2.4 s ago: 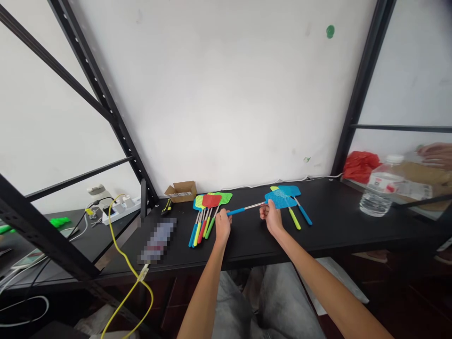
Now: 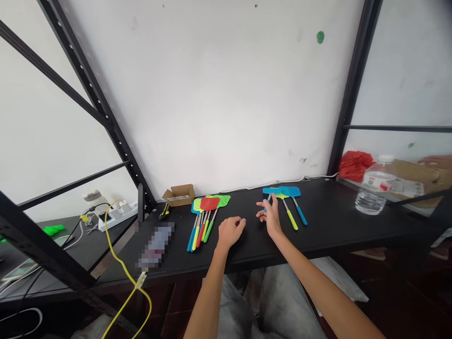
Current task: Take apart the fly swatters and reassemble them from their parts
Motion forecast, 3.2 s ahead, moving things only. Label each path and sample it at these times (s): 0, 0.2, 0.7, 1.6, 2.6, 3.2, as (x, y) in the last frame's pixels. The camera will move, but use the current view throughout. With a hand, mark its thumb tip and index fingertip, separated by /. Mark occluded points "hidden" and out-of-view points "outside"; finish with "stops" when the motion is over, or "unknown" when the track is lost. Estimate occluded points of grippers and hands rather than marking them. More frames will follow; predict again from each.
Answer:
green fly swatter: (215, 213) (215, 213) (215, 213) (220, 210) (253, 215) (254, 215)
left hand: (243, 220)/(240, 231) (243, 220)/(240, 231) (242, 220)/(240, 231) (231, 220)/(228, 220) (249, 220)/(252, 212) (249, 220)/(252, 213)

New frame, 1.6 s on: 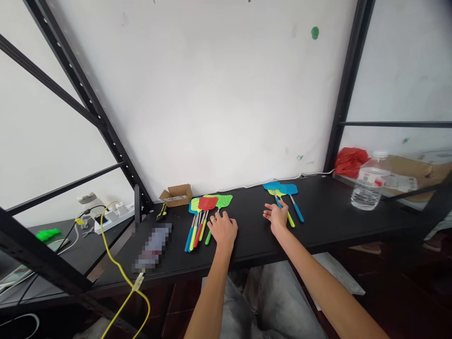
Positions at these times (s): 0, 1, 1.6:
green fly swatter: (218, 210) (250, 214) (252, 214)
left hand: (229, 219)/(227, 219) (247, 219)/(249, 210) (247, 219)/(250, 212)
right hand: (271, 206)/(279, 200) (252, 208)/(248, 211) (253, 208)/(253, 212)

